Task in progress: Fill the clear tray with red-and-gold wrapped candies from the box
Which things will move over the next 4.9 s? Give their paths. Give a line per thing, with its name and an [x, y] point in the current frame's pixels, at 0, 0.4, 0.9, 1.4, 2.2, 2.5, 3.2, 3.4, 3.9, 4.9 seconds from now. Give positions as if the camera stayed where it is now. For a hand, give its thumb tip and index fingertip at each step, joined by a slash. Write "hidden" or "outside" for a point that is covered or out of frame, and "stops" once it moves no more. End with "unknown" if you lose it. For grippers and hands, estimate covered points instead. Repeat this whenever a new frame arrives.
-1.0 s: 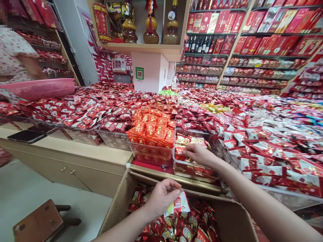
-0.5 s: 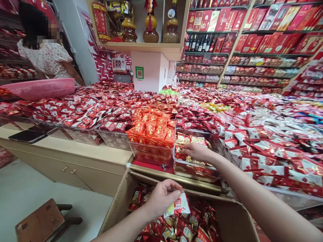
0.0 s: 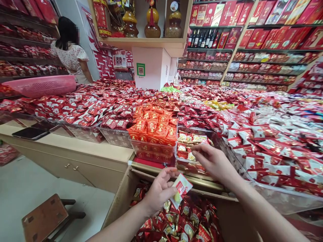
white, red and yellow candy packet: [180, 189] [189, 190] [186, 190] [187, 190] [209, 146] [209, 144] [209, 139] stops
left hand: [180, 191]/[177, 172] [188, 197]/[187, 189] [184, 187]/[181, 174] [186, 192]/[183, 182] [178, 181]/[178, 180] [183, 189]/[182, 189] [187, 200]/[185, 197] [180, 212]/[181, 209] [171, 227]/[174, 214] [197, 209]/[194, 218]
right hand: [194, 154]/[191, 153] [198, 192]/[198, 197] [204, 205]/[196, 202] [197, 200]/[195, 193] [216, 160]/[213, 157] [209, 136]/[207, 139] [211, 143]/[208, 144] [194, 199]/[191, 200] [185, 233]/[176, 222] [210, 188]/[195, 190]

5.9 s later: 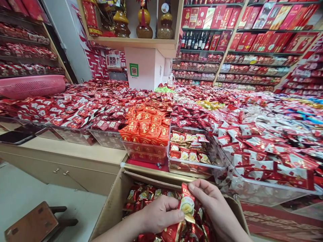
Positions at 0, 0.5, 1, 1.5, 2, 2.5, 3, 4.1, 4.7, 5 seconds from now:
red-and-gold wrapped candy: [187, 204] [182, 193] [189, 138] [175, 135] stops
red-and-gold wrapped candy: [175, 232] [173, 223] [173, 216] [176, 209] [175, 198] [183, 198] [183, 195] [182, 136] stops
red-and-gold wrapped candy: hidden hidden hidden hidden [167, 202] [172, 214] [173, 217] [174, 211] [174, 187] [178, 189]
left hand: [184, 217]/[177, 226] [179, 201]/[182, 212] [177, 194]/[175, 206] [179, 199]/[176, 209] [172, 186]/[172, 190] [182, 202]/[182, 188] [183, 202]/[185, 194] [180, 202]/[179, 200] [172, 187]/[171, 177] [178, 193]/[175, 180]
right hand: [190, 185]/[190, 194] [190, 191]/[195, 188] [190, 145]/[194, 143] [176, 136]/[177, 138] [174, 151]/[176, 154] [185, 191]/[183, 198] [186, 196]/[182, 191] [185, 137]/[186, 139] [180, 193]/[180, 191] [184, 190]/[188, 196]

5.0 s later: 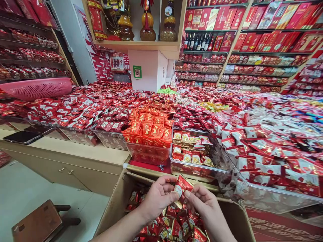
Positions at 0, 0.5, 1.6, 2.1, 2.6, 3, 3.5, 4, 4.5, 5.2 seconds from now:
red-and-gold wrapped candy: [181, 190] [171, 187] [193, 137] hidden hidden hidden hidden hidden hidden hidden
red-and-gold wrapped candy: hidden hidden hidden hidden hidden [176, 209] [181, 201] [180, 191] [181, 191] [207, 134]
left hand: [180, 195]/[178, 181] [167, 180]/[181, 178] [178, 212]/[180, 208] unknown
right hand: [186, 191]/[191, 198] [179, 207]/[172, 194] [196, 140]/[191, 135] unknown

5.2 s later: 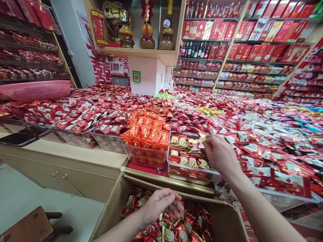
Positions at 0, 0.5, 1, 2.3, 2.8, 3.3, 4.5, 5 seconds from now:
red-and-gold wrapped candy: hidden hidden hidden hidden hidden hidden [191, 216] [184, 156]
red-and-gold wrapped candy: hidden hidden hidden hidden hidden [168, 204] [167, 211] [167, 207]
left hand: [176, 194]/[180, 200] [180, 203]/[182, 209] [182, 210]/[183, 212] unknown
right hand: [206, 142]/[204, 145] [202, 143]/[200, 144] [201, 144]/[198, 147] unknown

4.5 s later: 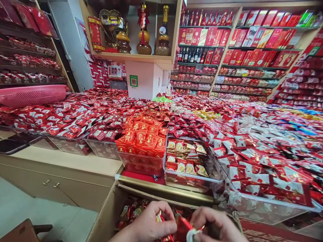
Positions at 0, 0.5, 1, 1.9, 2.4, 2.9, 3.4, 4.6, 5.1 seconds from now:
red-and-gold wrapped candy: [188, 232] [181, 163] [179, 165] hidden hidden hidden hidden hidden hidden
red-and-gold wrapped candy: [163, 225] [163, 221] [164, 222] [172, 205] [173, 203] [197, 166] [187, 166] hidden hidden
left hand: [176, 228]/[173, 224] [172, 213]/[171, 213] [172, 215]/[171, 213] [172, 203]/[170, 188] [173, 206]/[165, 207] [173, 208]/[170, 210] [176, 222]/[174, 218] outside [181, 226]/[181, 223]
right hand: [196, 234]/[199, 233] [182, 161]/[187, 163] [179, 162]/[186, 168] [180, 205]/[183, 212] [177, 213]/[181, 205] [200, 168]/[199, 169] [189, 172]/[191, 170] outside [185, 214]/[185, 220]

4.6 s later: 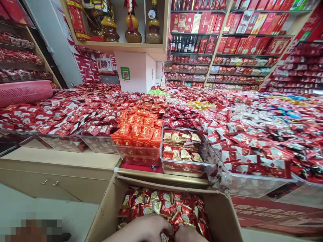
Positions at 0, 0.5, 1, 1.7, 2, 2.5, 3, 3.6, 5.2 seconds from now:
red-and-gold wrapped candy: hidden [179, 210] [179, 200] [186, 184] [189, 147] [188, 149] hidden hidden hidden
red-and-gold wrapped candy: hidden [165, 199] [164, 195] [169, 196] [168, 198] [169, 200] [173, 195] [181, 196] [191, 154]
left hand: outside/[170, 240] [178, 207]/[178, 206] [172, 192]/[177, 197] [170, 192]/[178, 195] [171, 194]/[175, 196] [173, 199]/[176, 202] [172, 197]/[185, 200] [181, 215]/[184, 195] [175, 206]/[175, 204]
right hand: outside [181, 197]/[182, 202] [184, 200]/[183, 196] [193, 195]/[189, 188] [198, 153]/[195, 154] [195, 156]/[193, 156] [183, 201]/[180, 196] [181, 204]/[185, 192] [195, 151]/[194, 154]

